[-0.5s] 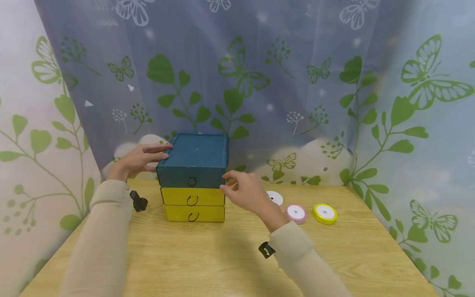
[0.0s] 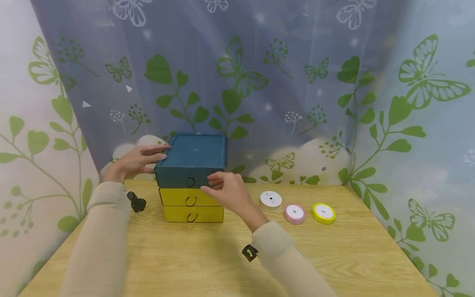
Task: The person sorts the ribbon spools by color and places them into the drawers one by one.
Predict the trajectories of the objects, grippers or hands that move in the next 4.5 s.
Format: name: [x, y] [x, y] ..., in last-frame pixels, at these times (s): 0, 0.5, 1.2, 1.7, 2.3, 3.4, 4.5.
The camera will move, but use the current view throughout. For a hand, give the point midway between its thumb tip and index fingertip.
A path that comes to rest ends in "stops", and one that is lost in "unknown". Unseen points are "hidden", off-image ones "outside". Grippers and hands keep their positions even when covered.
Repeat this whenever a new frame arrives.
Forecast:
blue drawer: [190, 177] [190, 177] [190, 177] [190, 178] [188, 182] [186, 188] [183, 196]
right hand: [206, 182] [194, 183] [192, 181] [194, 183] [193, 189] [191, 201] [185, 216]

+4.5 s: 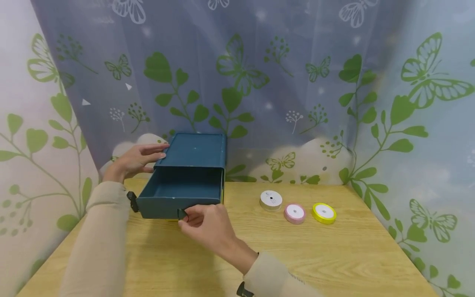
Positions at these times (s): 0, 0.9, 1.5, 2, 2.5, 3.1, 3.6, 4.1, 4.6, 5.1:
right hand: [184, 216] [184, 225] [184, 230] [183, 231] [187, 231] [237, 213] [270, 204] [286, 207] [290, 211] [289, 212]

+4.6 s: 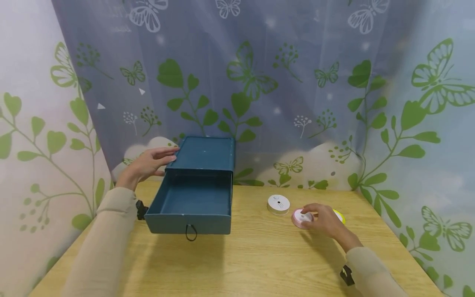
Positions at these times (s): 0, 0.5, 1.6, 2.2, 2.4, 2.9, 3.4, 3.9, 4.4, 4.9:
pink ribbon spool: [301, 218] [302, 218] [301, 218] [296, 214] [293, 212] [285, 207] [277, 199] [269, 194] [260, 189] [251, 187]
right hand: [298, 215] [297, 216] [293, 214] [288, 211] [287, 210] [278, 206] [269, 198] [262, 194] [253, 189] [243, 188]

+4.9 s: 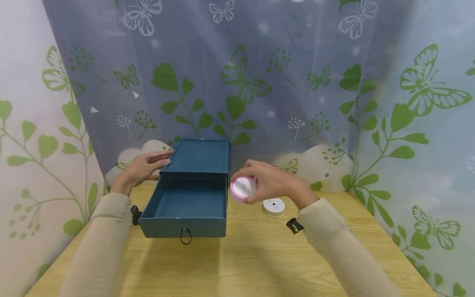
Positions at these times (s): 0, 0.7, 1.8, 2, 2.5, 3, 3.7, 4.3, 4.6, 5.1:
pink ribbon spool: [243, 188] [225, 187] [197, 189] [193, 189] [187, 189] [183, 190] [184, 196] [186, 207] stops
right hand: [238, 190] [221, 187] [194, 190] [191, 191] [185, 190] [179, 190] [180, 196] [184, 194] [183, 193] [189, 199]

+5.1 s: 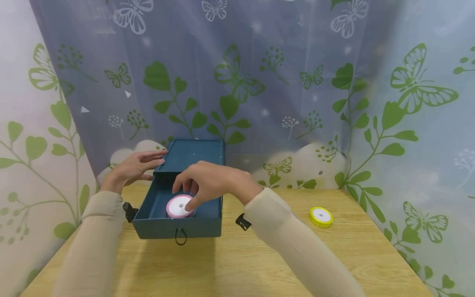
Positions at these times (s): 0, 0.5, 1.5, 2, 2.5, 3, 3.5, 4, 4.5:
blue drawer: [181, 209] [181, 209] [181, 209] [181, 209] [180, 209] [181, 207] [183, 203] [183, 201] [184, 197]
right hand: [183, 199] [188, 214] [186, 235] [184, 240] [185, 241] [187, 234] [190, 226] [191, 221] [192, 211]

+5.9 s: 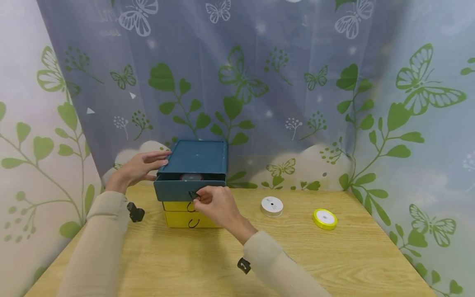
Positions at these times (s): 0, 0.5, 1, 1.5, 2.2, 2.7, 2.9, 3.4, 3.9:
right hand: [197, 197] [198, 194] [198, 191] [199, 188] [197, 198] [196, 205] [195, 206] [196, 209] [194, 212]

